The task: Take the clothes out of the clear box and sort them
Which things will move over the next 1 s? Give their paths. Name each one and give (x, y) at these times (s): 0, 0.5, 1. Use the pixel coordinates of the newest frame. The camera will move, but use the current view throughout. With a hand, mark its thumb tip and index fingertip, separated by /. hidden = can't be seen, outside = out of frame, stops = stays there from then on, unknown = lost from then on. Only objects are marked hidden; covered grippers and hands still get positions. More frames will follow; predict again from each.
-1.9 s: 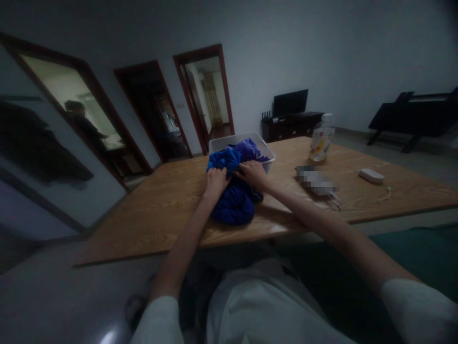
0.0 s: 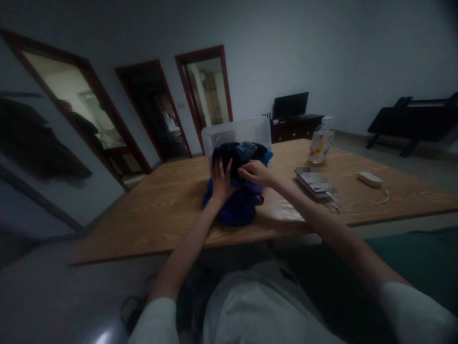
black garment with gray print: (239, 161) (249, 165) (250, 169)
left hand: (242, 182)/(232, 160) (238, 181)/(233, 170) (238, 184)/(235, 174)

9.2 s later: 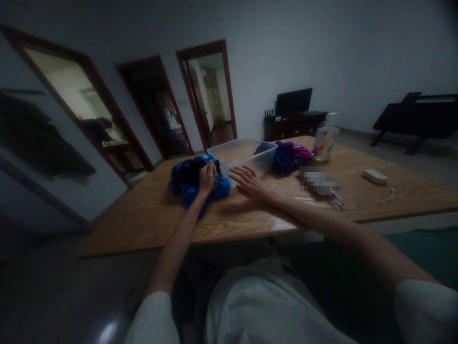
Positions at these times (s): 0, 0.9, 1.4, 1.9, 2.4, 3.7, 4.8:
black garment with gray print: (193, 175) (201, 185) stops
left hand: (211, 161)/(215, 173) (235, 180)/(236, 180) (230, 175)/(230, 186) (239, 181)/(237, 179) (228, 171)/(229, 180) (234, 180)/(237, 178) (240, 181)/(239, 179)
right hand: (237, 186)/(227, 175) (240, 183)/(237, 183) (232, 197)/(232, 188) (238, 182)/(238, 182) (234, 192)/(232, 174) (238, 184)/(234, 181) (240, 179)/(235, 180)

